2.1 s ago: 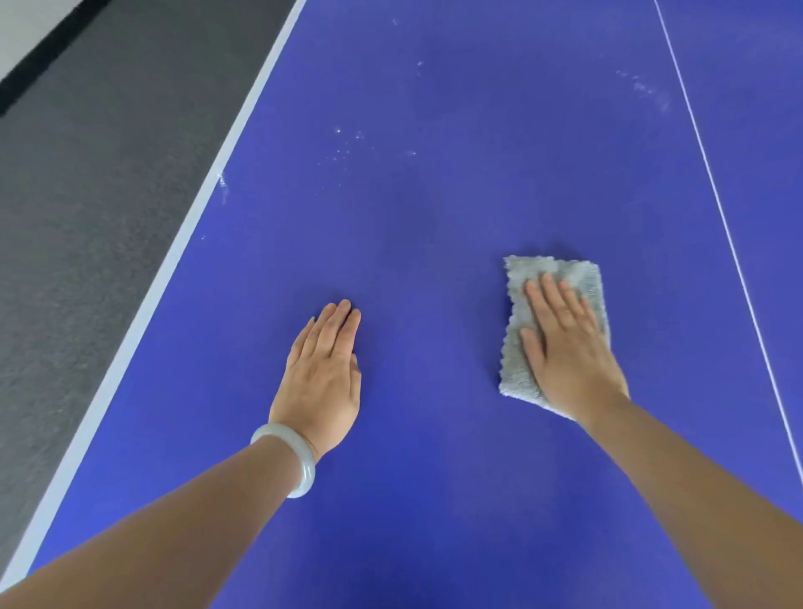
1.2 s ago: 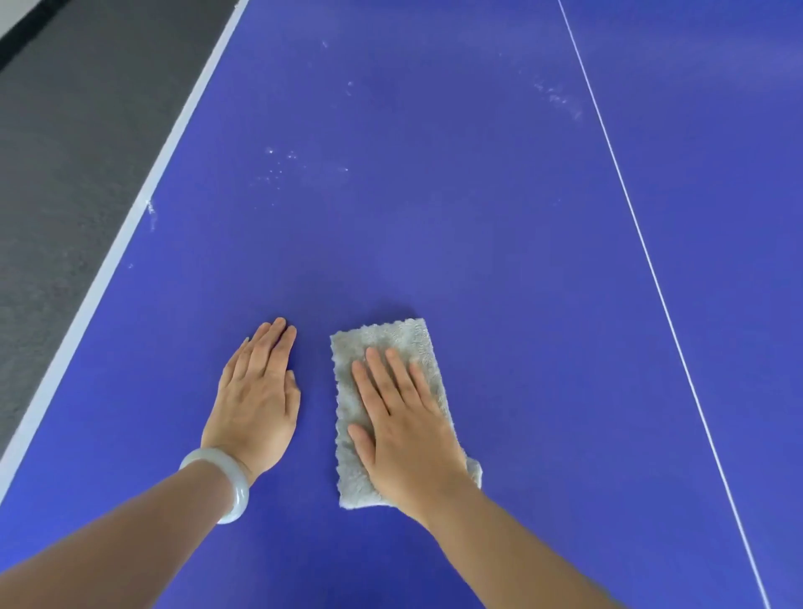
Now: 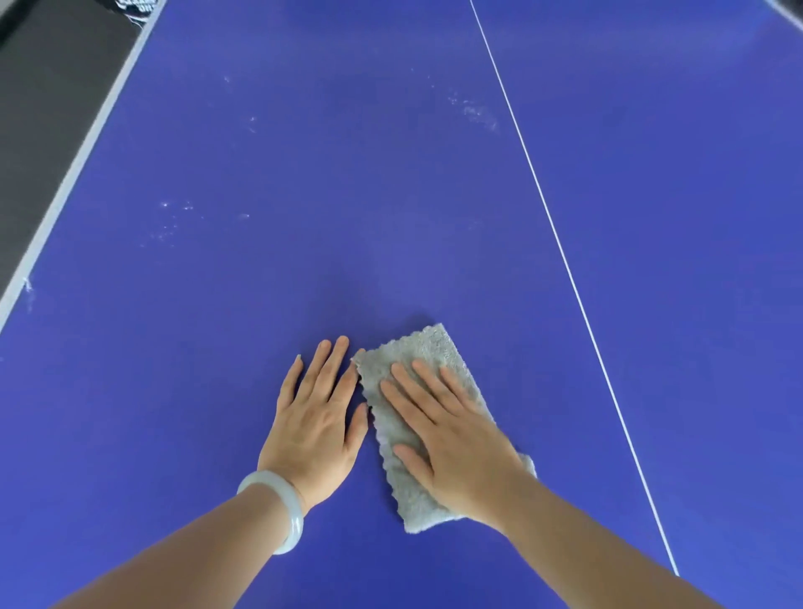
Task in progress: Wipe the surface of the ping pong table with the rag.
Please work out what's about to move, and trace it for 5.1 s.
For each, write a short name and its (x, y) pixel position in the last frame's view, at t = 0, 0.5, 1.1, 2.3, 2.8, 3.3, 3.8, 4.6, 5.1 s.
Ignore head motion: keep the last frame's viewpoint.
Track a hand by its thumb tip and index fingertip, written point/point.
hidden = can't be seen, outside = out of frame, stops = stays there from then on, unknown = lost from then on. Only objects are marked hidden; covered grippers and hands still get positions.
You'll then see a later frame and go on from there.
gray cleaning rag: (433, 427) (425, 333) (414, 347) (453, 423) (418, 347) (301, 380) (331, 389) (170, 449) (212, 355)
left hand: (359, 402)/(353, 360) (357, 402)/(354, 354) (357, 403)/(353, 355) (362, 403)/(357, 356) (211, 402)/(215, 368) (82, 430)/(84, 383) (84, 429)/(78, 381) (63, 436)/(81, 386) (78, 434)/(80, 384)
right hand: (398, 446)/(390, 385) (394, 341)/(388, 296) (384, 362)/(369, 318) (419, 437)/(414, 382) (388, 342)/(414, 298) (266, 369)/(299, 319) (296, 375)/(337, 335) (131, 470)/(142, 409) (177, 348)/(203, 297)

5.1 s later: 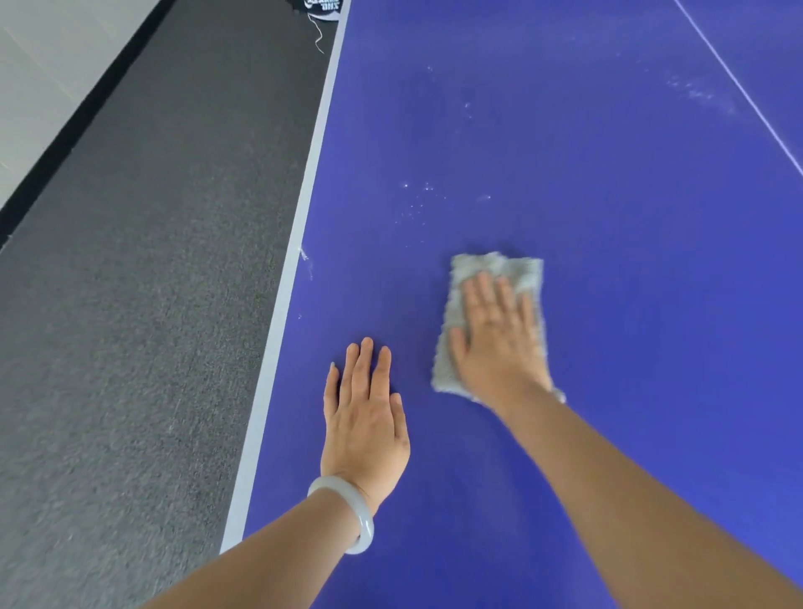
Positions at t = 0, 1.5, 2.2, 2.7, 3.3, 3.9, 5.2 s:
gray cleaning rag: (494, 329) (456, 305) (492, 453) (469, 382) (366, 335) (333, 291) (362, 264)
left hand: (387, 392)/(379, 346) (321, 495)/(342, 428) (347, 402)/(395, 389) (351, 351)/(381, 345) (352, 222)/(386, 224) (358, 205)/(383, 204) (352, 198)/(382, 201)
right hand: (463, 319)/(480, 273) (427, 284)/(464, 258) (472, 424)/(525, 413) (455, 354)/(500, 341) (363, 315)/(398, 297) (326, 268)/(370, 265) (360, 248)/(398, 234)

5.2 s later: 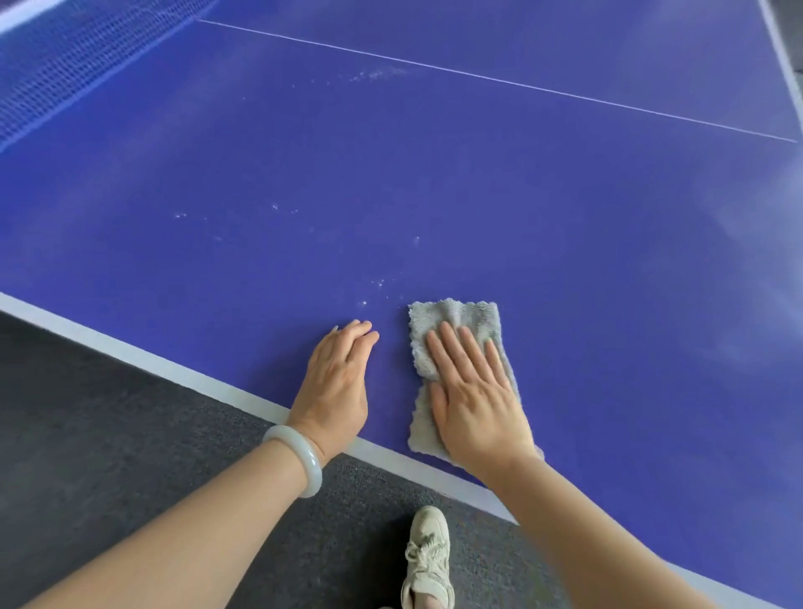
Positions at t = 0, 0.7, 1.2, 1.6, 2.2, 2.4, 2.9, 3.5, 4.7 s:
gray cleaning rag: (464, 382) (358, 374) (404, 356) (542, 273) (542, 233) (412, 246) (518, 221) (537, 241) (539, 186)
left hand: (343, 370)/(370, 335) (270, 309)/(276, 278) (268, 309)/(275, 276) (269, 312)/(277, 279) (268, 310)/(279, 281) (272, 309)/(277, 281) (278, 319)/(279, 291) (337, 224)/(328, 207) (337, 226)/(328, 209)
right hand: (440, 377)/(443, 329) (318, 372)/(342, 321) (368, 353)/(398, 306) (511, 261)/(540, 236) (517, 225)/(534, 202) (385, 242)/(403, 204) (492, 215)/(515, 191) (514, 234)/(533, 211) (517, 177)/(529, 157)

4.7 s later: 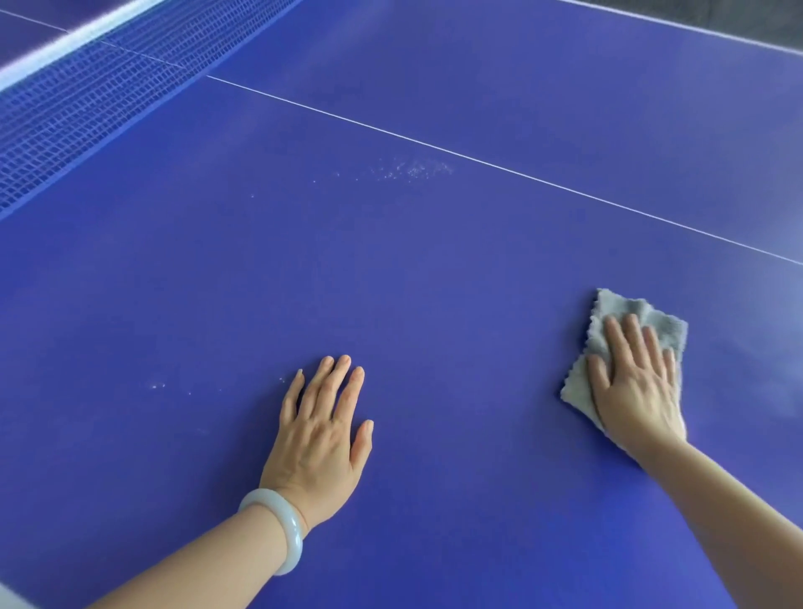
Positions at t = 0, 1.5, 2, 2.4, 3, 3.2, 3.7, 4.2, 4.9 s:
gray cleaning rag: (629, 370) (314, 427) (293, 397) (414, 370) (431, 423) (252, 457) (352, 429) (411, 486) (399, 552)
left hand: (363, 419)/(351, 377) (193, 454)/(183, 417) (185, 459)/(181, 415) (184, 459)/(182, 411) (83, 449)/(85, 414) (97, 454)/(94, 414) (93, 456)/(91, 413) (88, 455)/(90, 413) (100, 454)/(97, 412)
right hand: (600, 355)/(612, 321) (284, 427)/(287, 375) (270, 395)/(279, 344) (391, 360)/(415, 321) (403, 409)/(439, 367) (227, 452)/(251, 395) (325, 421)/(361, 373) (382, 484)/(403, 421) (372, 544)/(407, 484)

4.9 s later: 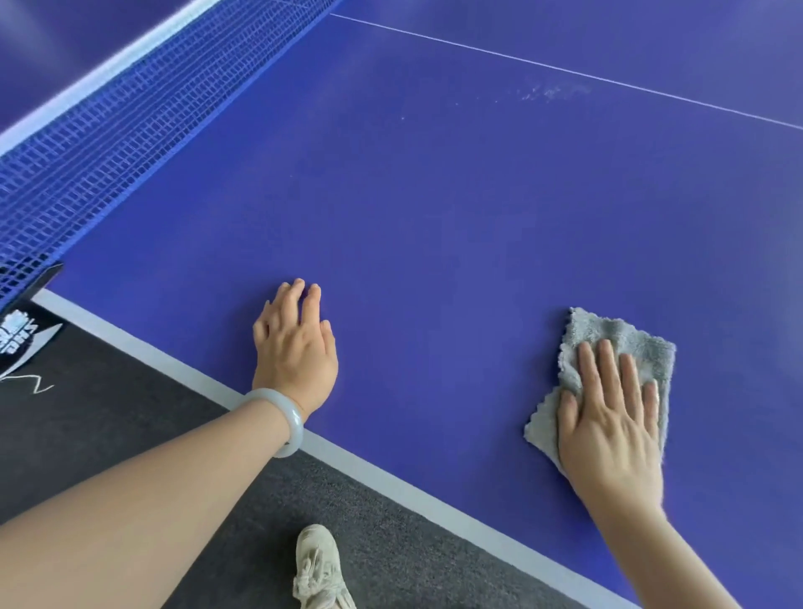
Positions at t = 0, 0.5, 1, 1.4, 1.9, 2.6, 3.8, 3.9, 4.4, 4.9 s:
gray cleaning rag: (606, 401) (398, 409) (291, 357) (375, 364) (252, 320) (336, 256) (241, 251) (241, 251) (223, 202) (245, 212)
left hand: (320, 326)/(310, 293) (289, 328)/(302, 301) (224, 299)/(233, 267) (217, 297)/(232, 267) (205, 301)/(222, 262) (198, 255)/(203, 230) (182, 251)/(195, 236) (170, 245)/(176, 225) (246, 179)/(232, 146) (269, 192)/(255, 160)
right hand: (582, 393)/(600, 351) (369, 412)/(380, 361) (255, 349)/(294, 305) (363, 350)/(368, 311) (228, 314)/(237, 274) (318, 254)/(318, 229) (285, 166)/(272, 146) (315, 157)/(313, 137) (296, 168)/(310, 135) (293, 173)/(307, 137)

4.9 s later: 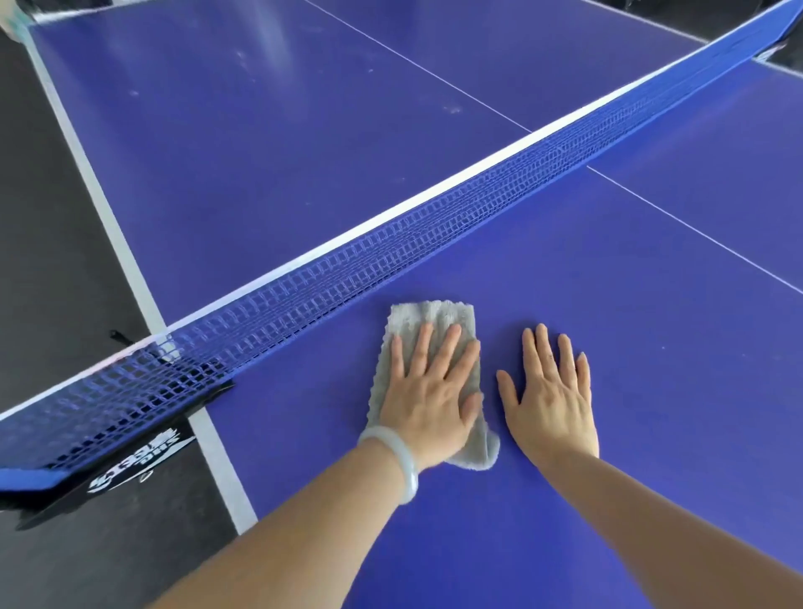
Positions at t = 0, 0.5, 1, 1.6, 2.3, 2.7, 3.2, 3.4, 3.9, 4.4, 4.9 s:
gray cleaning rag: (429, 383) (291, 451) (309, 528) (298, 498) (269, 463) outside (349, 476) (401, 551) (447, 357) (519, 328) (536, 407)
left hand: (474, 389)/(469, 338) (331, 443)/(307, 400) (345, 522)/(319, 463) (332, 500)/(310, 443) (296, 459)/(271, 412) outside/(399, 594) (382, 471)/(353, 416) (400, 523)/(397, 455) (314, 393)/(313, 351) (316, 394)/(314, 357) (333, 423)/(333, 379)
right hand: (507, 371)/(536, 328) (507, 372)/(534, 331) (506, 371)/(533, 331) (475, 403)/(481, 354) (418, 436)/(440, 385) (419, 436)/(438, 385) (423, 435)/(437, 385) (445, 433)/(443, 386) (415, 331)/(419, 291) (502, 298)/(515, 266) (518, 379)/(519, 336)

